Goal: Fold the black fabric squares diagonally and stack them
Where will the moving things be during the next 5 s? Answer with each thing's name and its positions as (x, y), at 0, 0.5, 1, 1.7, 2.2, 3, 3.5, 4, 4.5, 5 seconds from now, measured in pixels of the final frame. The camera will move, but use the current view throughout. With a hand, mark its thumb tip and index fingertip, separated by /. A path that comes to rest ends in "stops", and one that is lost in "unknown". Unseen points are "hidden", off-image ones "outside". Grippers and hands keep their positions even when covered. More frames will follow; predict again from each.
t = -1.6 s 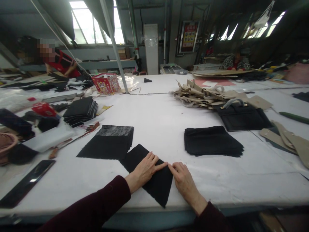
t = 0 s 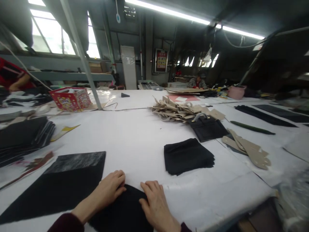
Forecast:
black fabric square: (125, 211) (135, 202) (150, 202) (186, 156) stops
black fabric square: (60, 184) (60, 184) (60, 184) (60, 184) (60, 184) (70, 182) (53, 198) (21, 230) (133, 220) (125, 221)
left hand: (125, 187)/(123, 189) (123, 195)/(123, 195) (144, 195)/(141, 200) (178, 145)/(176, 146) (158, 149)/(156, 146) (80, 178)/(85, 176) unknown
right hand: (145, 200)/(141, 188) (142, 210)/(144, 198) (160, 207)/(153, 201) (190, 143)/(186, 138) unknown

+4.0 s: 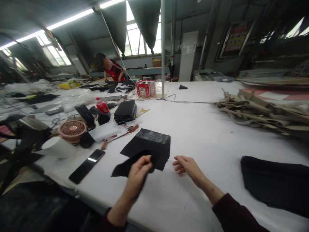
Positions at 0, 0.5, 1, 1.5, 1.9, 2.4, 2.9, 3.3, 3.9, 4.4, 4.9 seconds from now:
black fabric square: (135, 166) (202, 213) (192, 205) (188, 200) (187, 199) (187, 198) (190, 203) (189, 206) (218, 201) (196, 202) (193, 205)
left hand: (164, 171)/(165, 172) (185, 184)/(190, 181) (184, 178)/(187, 175) (182, 175)/(188, 169) (181, 175)/(187, 168) (182, 174)/(186, 165) (179, 173)/(187, 168) (179, 172)/(187, 166) unknown
right hand: (178, 156)/(174, 161) (197, 180)/(199, 186) (194, 176)/(188, 173) (192, 179)/(186, 171) (191, 179)/(186, 171) (191, 180)/(185, 172) (191, 178)/(186, 170) (195, 179)/(188, 173) (192, 175)/(193, 177) (200, 181)/(196, 177) (202, 184)/(195, 177)

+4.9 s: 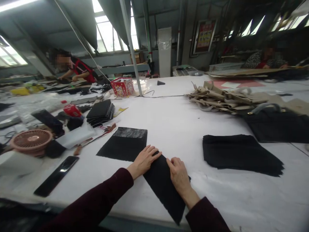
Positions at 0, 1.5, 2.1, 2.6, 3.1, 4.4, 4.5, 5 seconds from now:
black fabric square: (163, 182) (163, 184) (163, 184) (163, 184) (164, 185) (162, 183) (163, 182) (165, 176)
left hand: (153, 159)/(162, 154) (161, 165)/(173, 160) (163, 168)/(174, 163) (166, 173)/(179, 168) (169, 176)/(183, 173) (157, 161)/(167, 159) (161, 159)/(165, 157) (165, 166)/(164, 165)
right hand: (171, 165)/(166, 160) (180, 174)/(175, 170) (182, 176)/(177, 172) (185, 180)/(179, 173) (187, 183)/(183, 174) (191, 187)/(187, 179) (190, 183)/(186, 179) (179, 182)/(177, 167)

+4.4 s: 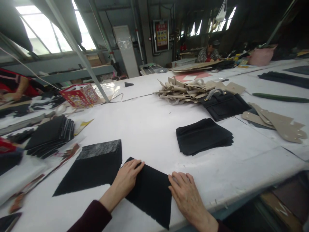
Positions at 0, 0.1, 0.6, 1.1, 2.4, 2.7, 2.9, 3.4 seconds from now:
black fabric square: (147, 191) (149, 189) (151, 180) (186, 174) (191, 137) stops
left hand: (136, 171)/(147, 164) (139, 167)/(144, 163) (145, 173)/(145, 172) (174, 164)/(174, 166) (144, 145)/(143, 141) (108, 165)/(109, 163) (106, 167)/(106, 165) (79, 171)/(74, 170)
right hand: (172, 184)/(168, 177) (171, 181)/(167, 178) (161, 183)/(157, 169) (199, 165)/(189, 160) unknown

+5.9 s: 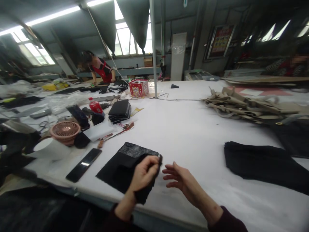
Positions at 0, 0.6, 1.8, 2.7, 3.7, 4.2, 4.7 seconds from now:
black fabric square: hidden (205, 201) (193, 188) (193, 187) (195, 188) stops
right hand: (174, 164)/(166, 171) (210, 175)/(207, 177) (198, 169)/(193, 162) (198, 169)/(193, 163) (196, 161)/(192, 157) (199, 165)/(194, 160) (199, 163)/(194, 159)

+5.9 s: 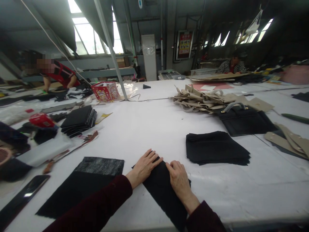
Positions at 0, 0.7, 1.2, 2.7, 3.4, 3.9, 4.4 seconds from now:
left hand: (154, 165)/(163, 159) (157, 168)/(167, 161) (160, 171)/(172, 165) (168, 178)/(183, 174) (170, 178)/(186, 176) (170, 179)/(183, 174) (155, 158)/(159, 155)
right hand: (170, 168)/(165, 164) (174, 171)/(169, 167) (178, 175)/(173, 171) (189, 184)/(183, 178) (191, 188)/(185, 182) (189, 186)/(181, 175) (188, 187)/(179, 179)

